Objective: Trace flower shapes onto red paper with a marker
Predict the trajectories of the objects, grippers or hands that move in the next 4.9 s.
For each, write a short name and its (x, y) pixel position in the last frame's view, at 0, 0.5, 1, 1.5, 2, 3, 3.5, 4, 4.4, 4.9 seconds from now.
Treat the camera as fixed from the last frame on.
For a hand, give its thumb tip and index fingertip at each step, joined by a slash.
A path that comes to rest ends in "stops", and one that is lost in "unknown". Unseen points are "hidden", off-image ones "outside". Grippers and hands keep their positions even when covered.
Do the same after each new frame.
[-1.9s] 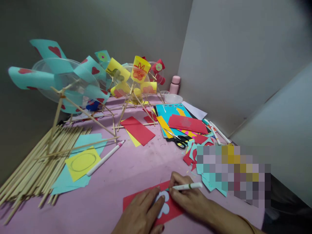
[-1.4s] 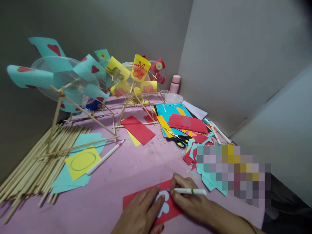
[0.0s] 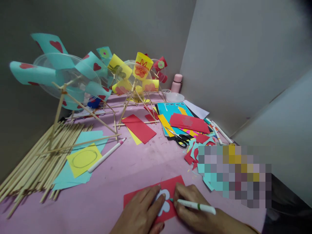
white marker with green tip: (193, 205) (192, 205) (190, 204) (191, 204) (193, 202) (193, 204) (191, 206) (193, 206) (193, 206) (195, 211)
left hand: (157, 220)/(166, 198) (158, 220)/(167, 196) (158, 221)/(167, 196) (158, 221)/(166, 196) (159, 221)/(167, 196) (160, 223)/(167, 197) (160, 223)/(168, 197) (160, 211)/(167, 196) (158, 206)/(168, 195) (159, 206)/(168, 194)

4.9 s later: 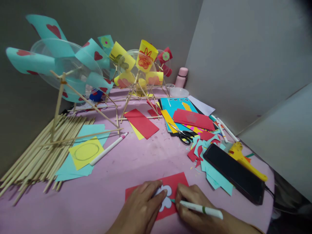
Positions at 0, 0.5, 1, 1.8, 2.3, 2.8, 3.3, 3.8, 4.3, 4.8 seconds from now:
white marker with green tip: (197, 208) (200, 212) (205, 216) (200, 210) (198, 220) (196, 220) (199, 219) (201, 215) (201, 210) (197, 220)
left hand: (160, 201)/(170, 190) (159, 203)/(169, 191) (160, 203)/(170, 191) (160, 205)/(167, 204) stops
right hand: (182, 206)/(181, 209) (184, 207)/(181, 213) (181, 206)/(181, 215) (180, 204)/(177, 211) (179, 209)/(178, 221) (176, 210)/(177, 221) (177, 210)/(178, 220) (182, 209)/(184, 218) (183, 206)/(184, 216) (177, 211)/(177, 221)

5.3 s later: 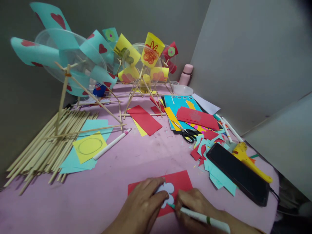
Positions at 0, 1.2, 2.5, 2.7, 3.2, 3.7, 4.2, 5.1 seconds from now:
white marker with green tip: (200, 217) (200, 218) (196, 225) (193, 226) (193, 226) (198, 220) (194, 225) (198, 219)
right hand: (181, 207)/(181, 216) (178, 207)/(179, 217) (172, 213)/(175, 224) (170, 214)/(173, 225) (171, 212)/(174, 223) (177, 206)/(178, 217) (172, 213)/(174, 225) (178, 206)/(178, 217)

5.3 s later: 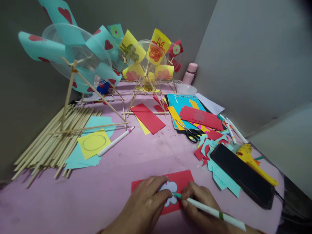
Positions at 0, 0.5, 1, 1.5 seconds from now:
white marker with green tip: (211, 211) (204, 215) (199, 213) (199, 214)
left hand: (165, 198)/(173, 198) (166, 199)/(176, 198) (165, 199)/(176, 194) (172, 215)/(173, 200)
right hand: (185, 198)/(186, 207) (185, 197)/(181, 206) (180, 195)/(176, 202) (181, 196)/(177, 201)

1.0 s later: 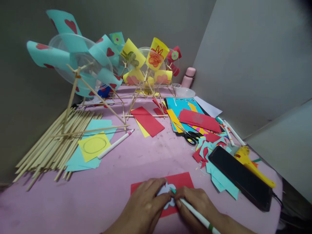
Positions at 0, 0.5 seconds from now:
left hand: (164, 202)/(175, 196) (171, 218)/(172, 202)

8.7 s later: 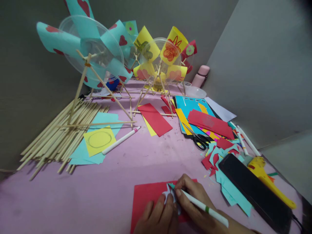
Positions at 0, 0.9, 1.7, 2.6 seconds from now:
right hand: (175, 190)/(177, 196) (174, 193)/(176, 198) (176, 198)/(179, 203) (175, 195)/(179, 202)

